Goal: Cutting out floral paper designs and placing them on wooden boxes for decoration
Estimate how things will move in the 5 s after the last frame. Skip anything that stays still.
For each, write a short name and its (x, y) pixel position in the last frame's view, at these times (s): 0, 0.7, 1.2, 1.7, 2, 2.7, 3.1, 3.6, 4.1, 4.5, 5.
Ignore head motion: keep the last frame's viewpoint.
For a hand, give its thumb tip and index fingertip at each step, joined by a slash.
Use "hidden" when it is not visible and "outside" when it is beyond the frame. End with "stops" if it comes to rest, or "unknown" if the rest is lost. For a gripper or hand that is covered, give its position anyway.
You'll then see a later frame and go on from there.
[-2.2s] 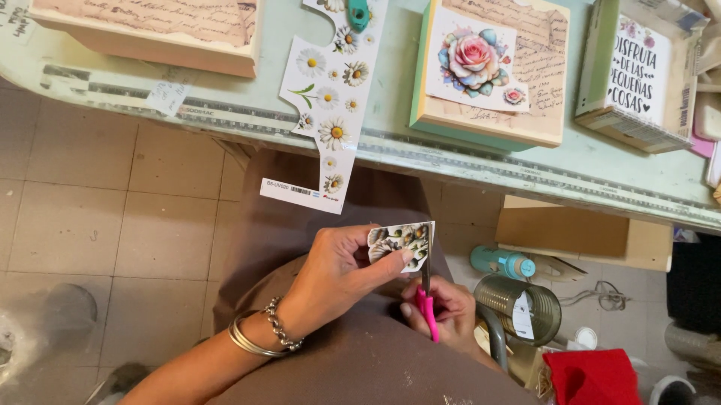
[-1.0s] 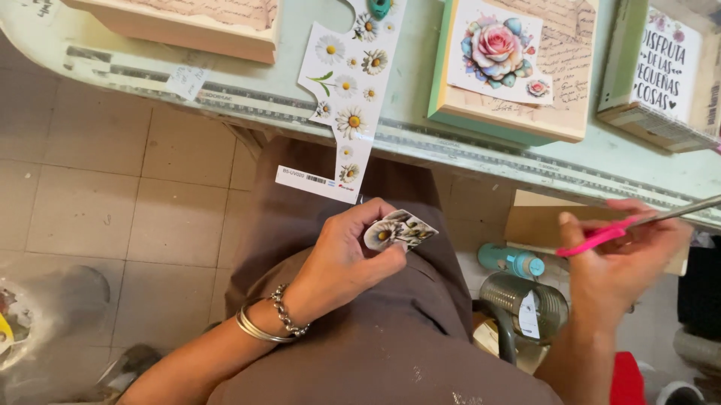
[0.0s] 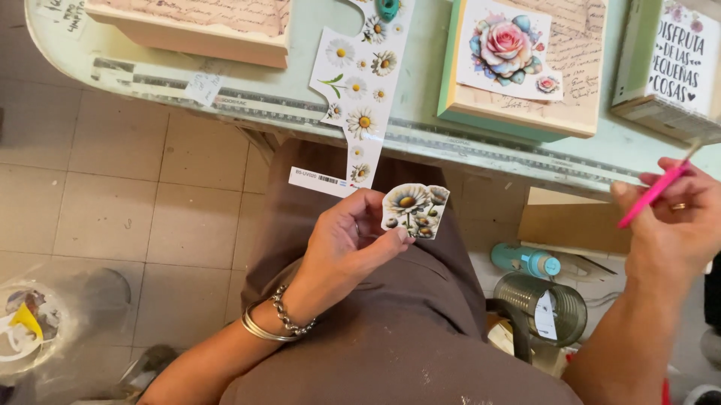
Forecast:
daisy bouquet paper cutout: (415, 210) (425, 220) (411, 202) (411, 203) (410, 206) (410, 208) (416, 220) (418, 226) (399, 211) stops
pink-handled scissors: (674, 171) (502, 227) (444, 277) (436, 272) (435, 271) (433, 266) (438, 270) (441, 271) (563, 215) (611, 163) (606, 162)
left hand: (410, 236)/(397, 224) (440, 239)/(448, 217) (429, 222)/(428, 213) (429, 222)/(431, 215) (428, 225)/(429, 218) (425, 227)/(427, 215) (431, 238)/(434, 230) (434, 242)/(431, 246) (414, 230)/(423, 223) (409, 229)/(407, 197) (418, 241)/(422, 227)
right hand: (619, 184)/(669, 187) (446, 258)/(467, 225) (415, 297)/(421, 268) (409, 292)/(417, 268) (407, 291)/(417, 271) (405, 284)/(415, 274) (407, 286)/(417, 276) (411, 286)/(422, 278) (534, 222)/(586, 221) (612, 201)/(615, 193) (605, 197)/(604, 185)

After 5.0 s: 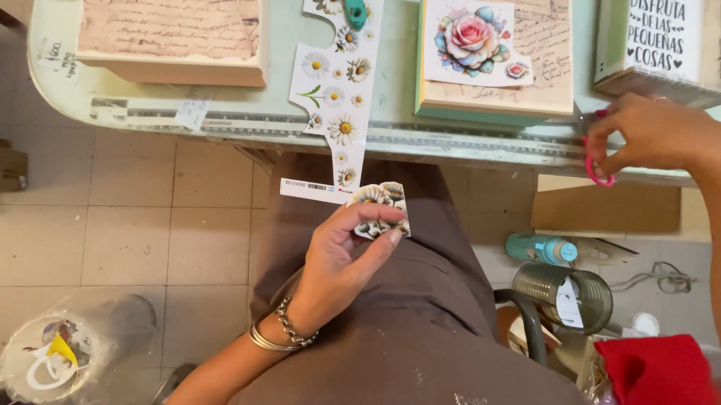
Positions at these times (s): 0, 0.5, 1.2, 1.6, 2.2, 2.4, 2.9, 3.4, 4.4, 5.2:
daisy bouquet paper cutout: (380, 208) (399, 217) (406, 220) stops
pink-handled scissors: (593, 137) (586, 114) stops
left hand: (398, 234)/(401, 220) (420, 242)/(416, 229) (429, 247)/(423, 233) stops
right hand: (599, 173)/(597, 161) (440, 244)/(432, 244) (439, 251)/(432, 260) stops

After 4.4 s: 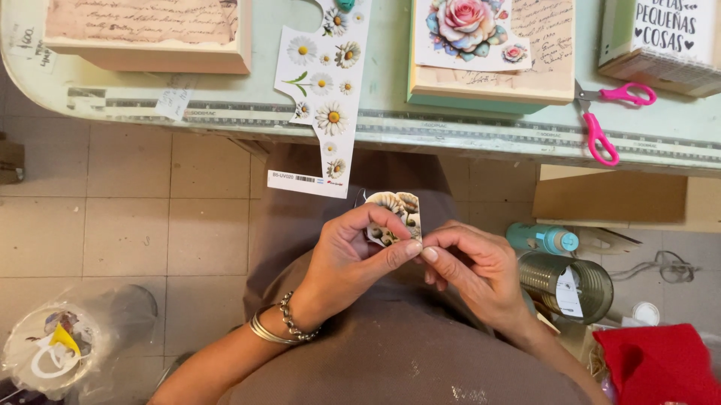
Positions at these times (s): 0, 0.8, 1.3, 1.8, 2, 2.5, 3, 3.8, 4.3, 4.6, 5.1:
daisy bouquet paper cutout: (393, 218) (395, 220) (396, 220) (394, 219) (370, 201) (244, 38) (197, 13) (198, 16) (199, 12) (201, 15) (202, 17)
left hand: (421, 247)/(409, 233) (420, 249)/(409, 234) (419, 250)/(408, 233) (414, 242)/(409, 227) (381, 226)/(381, 219) (207, 131)/(188, 120) (187, 47)/(180, 20) (196, 44)/(181, 21) (194, 42)/(179, 20) (194, 41)/(178, 17) (198, 53)/(169, 25)
right hand: (428, 251)/(421, 259) (428, 254)/(421, 264) (427, 254)/(422, 264) (425, 250)/(423, 262) (425, 241)/(422, 253) (239, 29)/outside outside outside outside (212, 31)/outside (215, 34)/outside

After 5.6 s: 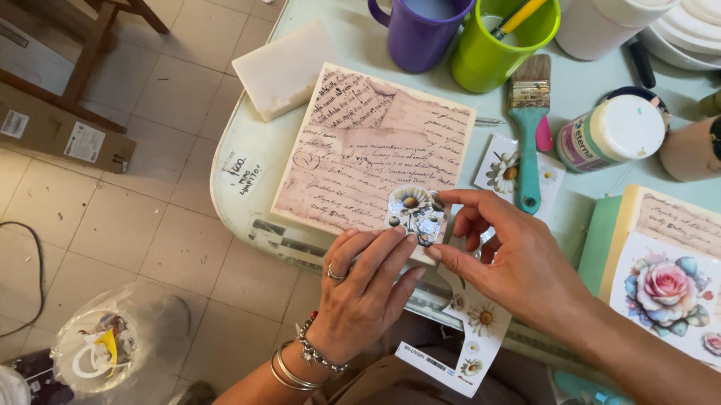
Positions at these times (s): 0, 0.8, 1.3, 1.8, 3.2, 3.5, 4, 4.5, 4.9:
long daisy sticker sheet: (484, 301) (484, 301) (484, 301) (484, 301) (509, 298) (505, 305) (500, 304) (494, 282) (474, 255)
left hand: (422, 266)/(413, 238) (366, 347)/(364, 378) (363, 331)/(360, 349) (448, 351)/(438, 342) (495, 372)/(483, 354) (494, 374)/(468, 339) (490, 383)/(485, 338) (488, 379)/(478, 343) (522, 374)/(525, 352)

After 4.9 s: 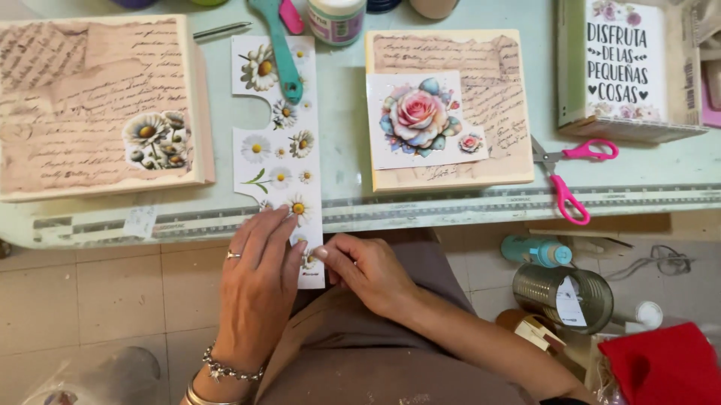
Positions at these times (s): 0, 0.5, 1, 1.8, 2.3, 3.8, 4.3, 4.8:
pink-handled scissors: (558, 166) (558, 166) (584, 175) (517, 349) (452, 369) (455, 349) stops
rose print paper sheet: (418, 119) (418, 119) (397, 140) (402, 298) (417, 291) stops
left hand: (300, 241)/(294, 222) (392, 145)/(346, 105) (375, 165)/(338, 181) (388, 353)/(369, 307) (433, 359)/(386, 302) (435, 351)/(389, 303) stops
right hand: (321, 248)/(334, 277) (577, 182)/(590, 154) (584, 186)/(602, 180) outside/(471, 343) outside/(426, 336) (433, 388)/(430, 340) (432, 383)/(434, 358) (433, 383)/(435, 370)

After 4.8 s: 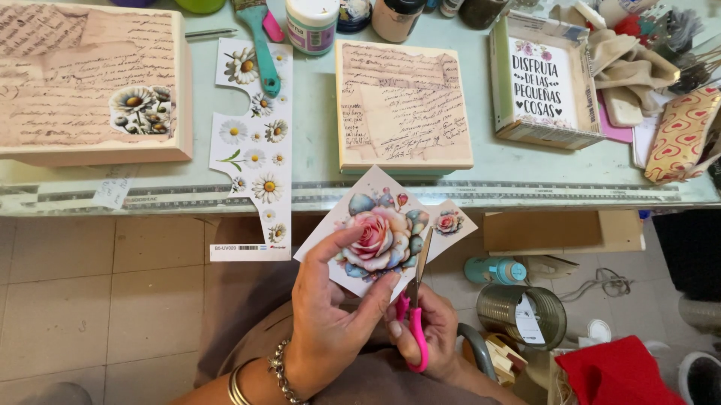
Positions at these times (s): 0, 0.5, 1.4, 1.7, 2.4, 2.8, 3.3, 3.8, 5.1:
pink-handled scissors: (415, 298) (419, 300) (436, 339) (432, 339) (427, 327) (427, 304) (428, 306) (426, 303) (423, 316)
rose print paper sheet: (380, 236) (384, 242) (406, 271) (407, 272) (393, 266) (382, 265) (388, 266) (379, 263) (356, 268)
left hand: (389, 278)/(351, 231) (369, 261)/(344, 229) (399, 286)/(388, 265) (402, 288)/(388, 266) (382, 276)/(378, 259) (372, 277)/(371, 256) (376, 278)/(372, 259) (369, 274)/(368, 255) (343, 274)/(360, 256)
right hand: (391, 325)/(393, 317) (396, 323)/(396, 315) (406, 325)/(407, 297) (409, 325)/(422, 273) (397, 319)/(397, 306) (399, 324)/(395, 296) (396, 321)/(395, 293) (398, 326)/(394, 300) (413, 343)/(406, 331)

